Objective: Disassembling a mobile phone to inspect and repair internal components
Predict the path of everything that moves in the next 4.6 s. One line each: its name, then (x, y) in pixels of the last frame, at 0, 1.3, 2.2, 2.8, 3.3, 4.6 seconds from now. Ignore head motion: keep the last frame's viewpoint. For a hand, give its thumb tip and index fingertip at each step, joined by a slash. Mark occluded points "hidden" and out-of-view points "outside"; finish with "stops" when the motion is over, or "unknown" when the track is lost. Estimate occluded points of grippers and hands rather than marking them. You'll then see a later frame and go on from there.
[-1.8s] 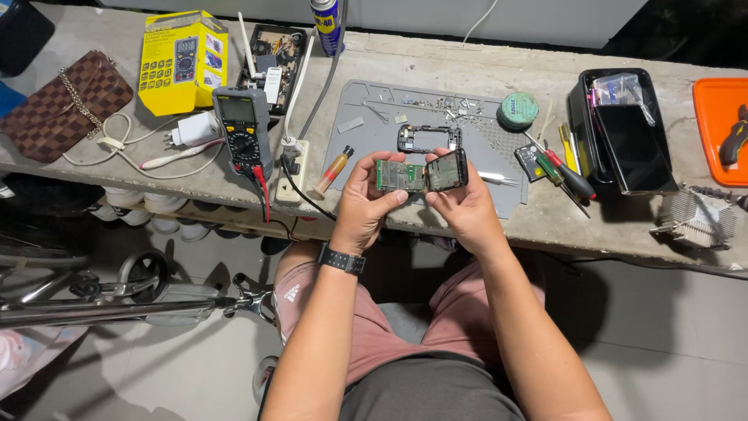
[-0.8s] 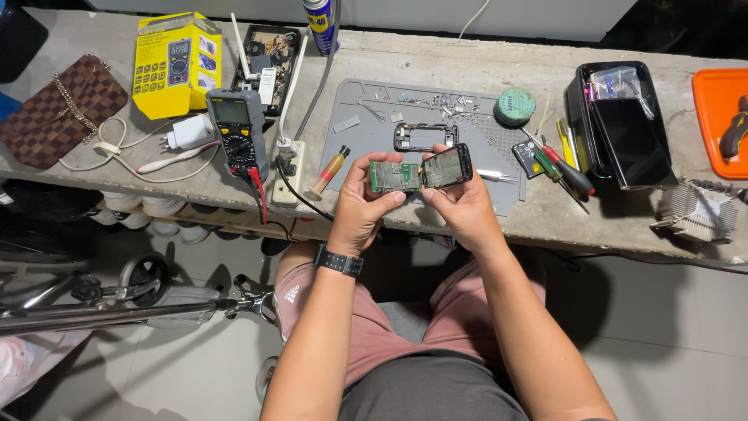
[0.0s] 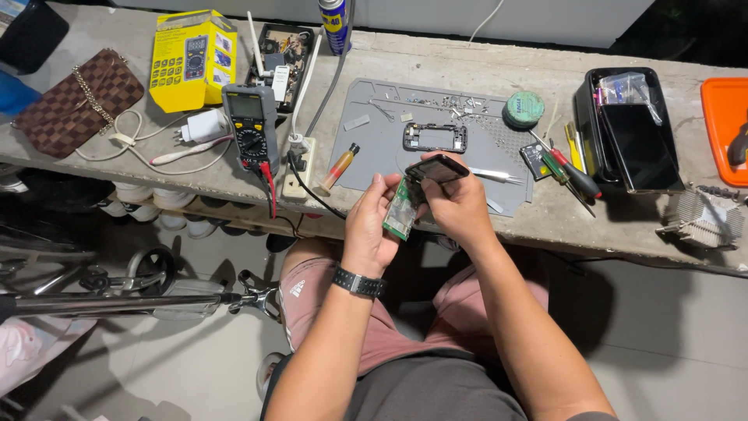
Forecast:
phone screen assembly: (437, 171) (416, 163) (415, 176) (417, 177) (409, 171) (409, 173)
gray metal tweezers: (494, 205) (494, 205) (494, 205) (494, 205) (468, 186) (448, 192)
right hand: (425, 183)/(421, 157) (412, 182)/(410, 168) (411, 184)/(412, 166) (413, 187)/(418, 160) (465, 194)/(470, 179) (431, 195)/(435, 176)

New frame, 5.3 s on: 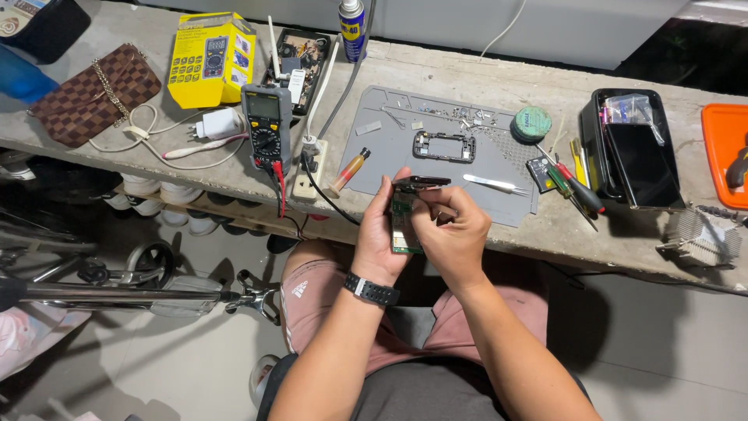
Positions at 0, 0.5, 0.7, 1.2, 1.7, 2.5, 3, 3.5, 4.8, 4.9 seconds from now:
green phone circuit board: (402, 225) (402, 225) (401, 224) (400, 225) (400, 225) (408, 223) (421, 230) (412, 232) (415, 245) (415, 249)
phone screen assembly: (422, 182) (422, 181) (422, 181) (420, 180) (420, 183) (426, 185) (448, 196) (452, 195) (454, 188) (454, 188)
gray metal tweezers: (436, 208) (436, 209) (433, 208) hidden hidden (495, 205) (518, 211) (518, 211) hidden hidden
left hand: (389, 178)/(408, 171) (393, 177)/(414, 170) (393, 176)/(414, 170) (389, 177)/(409, 171) (390, 177)/(410, 170) (391, 180)/(409, 176) (410, 184)/(428, 182) (409, 193)/(424, 193) (417, 190)/(445, 209) (418, 189)/(449, 209)
right hand: (423, 202)/(422, 195) (420, 202)/(420, 198) (421, 203)/(421, 199) (422, 205)/(419, 202) (421, 202)/(420, 199) (498, 208)/(492, 203) (428, 203)/(430, 188) (435, 200)/(433, 190) (439, 201)/(443, 194) (435, 202)/(437, 195)

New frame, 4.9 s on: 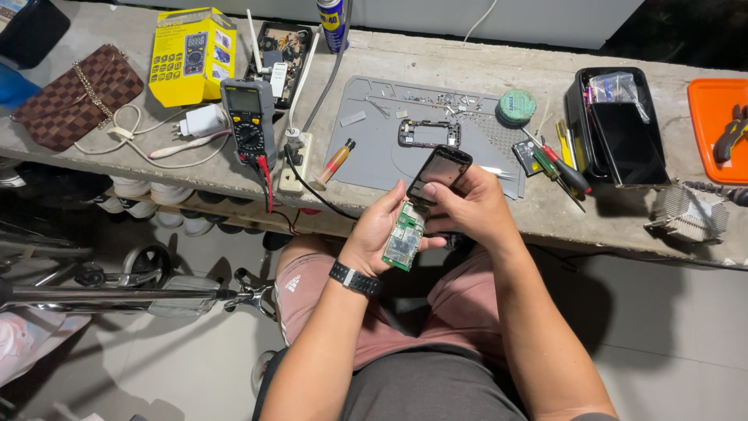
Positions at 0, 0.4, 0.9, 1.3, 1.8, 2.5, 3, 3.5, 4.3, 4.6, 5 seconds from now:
green phone circuit board: (404, 237) (405, 237) (405, 237) (405, 238) (408, 240) (406, 238) (394, 231) (382, 196) (402, 170) (400, 167) (399, 164)
phone screen assembly: (439, 174) (438, 177) (435, 173) (431, 180) (428, 183) (446, 181) (482, 158) (458, 162) (447, 174) stops
left hand: (405, 177)/(437, 195) (401, 184)/(429, 197) (405, 178)/(431, 195) (405, 176)/(436, 197) (410, 183)/(430, 193) (412, 182)/(437, 197) (397, 190)/(415, 178) (373, 161)/(386, 133) (388, 145)/(394, 127) (380, 139)/(386, 121) (380, 141)/(385, 121)
right hand: (421, 189)/(423, 182) (421, 193)/(441, 142) (421, 196)/(437, 139) (418, 205)/(430, 134) (418, 205)/(414, 149) (458, 189)/(468, 146) (496, 165)/(519, 146) (474, 163)/(494, 136) (463, 169)/(461, 151) (460, 171)/(458, 155) (456, 171)/(454, 156)

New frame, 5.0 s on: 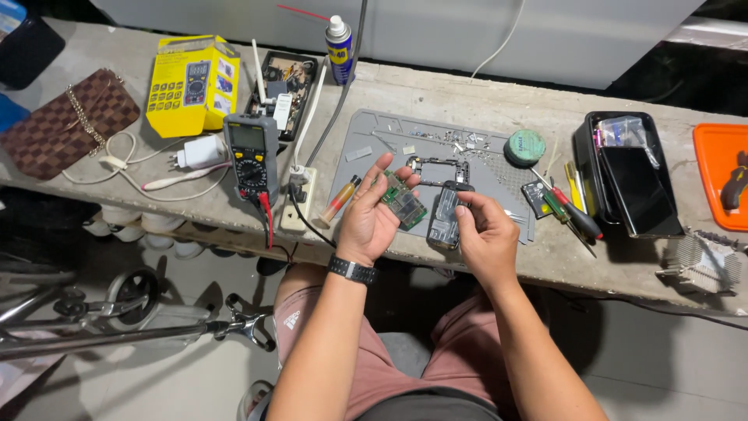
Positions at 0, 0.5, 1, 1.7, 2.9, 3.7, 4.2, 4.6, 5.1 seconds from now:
green phone circuit board: (403, 200) (401, 201) (401, 200) (403, 202) (400, 201) (386, 199) stops
left hand: (384, 177)/(389, 156) (375, 173)/(393, 157) (374, 175)/(393, 155) (378, 184)/(395, 155) (376, 179)/(394, 155) (368, 172)/(394, 158) stops
right hand: (462, 210)/(460, 195) (462, 210)/(460, 196) (462, 210)/(460, 196) (478, 204)/(483, 187) (450, 236)/(457, 218) (541, 212)/(539, 204) (561, 167)/(562, 167) (562, 164)/(559, 168) (553, 158)/(557, 148)

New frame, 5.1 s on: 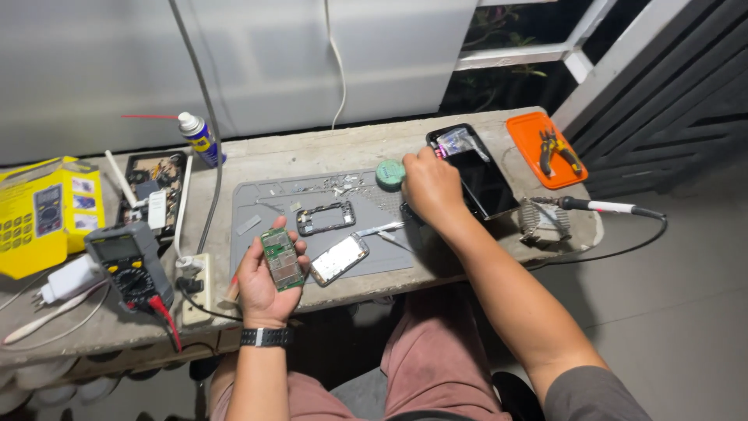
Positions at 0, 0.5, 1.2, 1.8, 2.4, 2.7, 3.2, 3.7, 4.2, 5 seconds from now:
green phone circuit board: (282, 258) (286, 264) (303, 342) (308, 349) (298, 351) (300, 352) (302, 354) (304, 358) (301, 356) (310, 361)
yellow-handled brush: hidden (393, 265) (337, 328) (317, 343) (335, 327) (331, 326) (320, 338) (323, 337) (329, 331) (318, 334)
left hand: (258, 238)/(283, 220) (260, 245)/(284, 224) (274, 318)/(305, 294) (283, 322)/(312, 301) (269, 327)/(303, 307) (271, 324)/(307, 306) (274, 328)/(308, 310) (277, 331)/(310, 312) (274, 327)/(311, 309) (293, 324)/(325, 312)
right hand: (413, 178)/(412, 169) (403, 269)/(390, 261) (350, 333)/(326, 305) (329, 343)/(308, 343) (353, 321)/(342, 331) (349, 323)/(338, 329) (340, 335)/(323, 342) (341, 331)/(327, 339) (347, 326)/(331, 332) (336, 327)/(326, 331)

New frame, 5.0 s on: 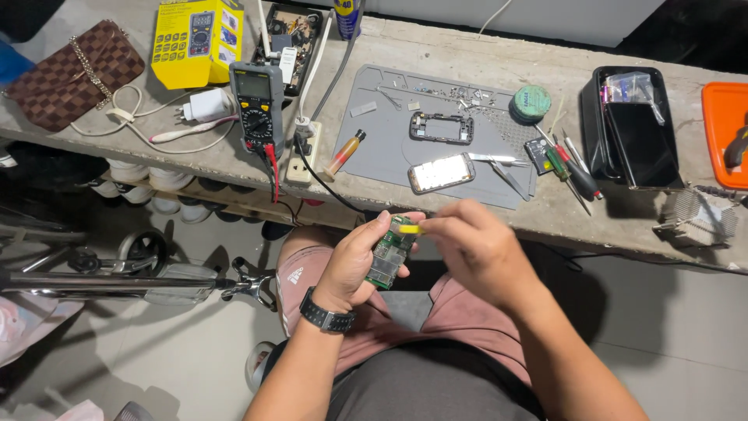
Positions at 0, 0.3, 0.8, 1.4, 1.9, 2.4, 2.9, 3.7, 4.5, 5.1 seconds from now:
green phone circuit board: (390, 253) (388, 247) (375, 241) (382, 238) (383, 240) (368, 233) (367, 230) (359, 227) (389, 230) (389, 230)
yellow-handled brush: (413, 229) (408, 221) (424, 217) (394, 232) (389, 239) (399, 253) (408, 246) (430, 252) (446, 263) (445, 262)
left hand: (388, 213)/(416, 216) (368, 201)/(412, 207) (350, 199)/(396, 201) (365, 200)/(402, 196) (361, 198)/(404, 200) (355, 199)/(383, 192) (344, 197)/(374, 188) (330, 196)/(357, 183) (383, 198)/(393, 187) (386, 199)/(396, 189)
right hand: (435, 229)/(424, 228) (428, 228)/(416, 226) (443, 223)/(435, 222) (412, 238)/(401, 236) (411, 241)/(401, 242) (415, 253)/(410, 253) (428, 248)/(419, 249) (431, 255)/(426, 251) (404, 261)/(407, 242) (405, 261)/(409, 242)

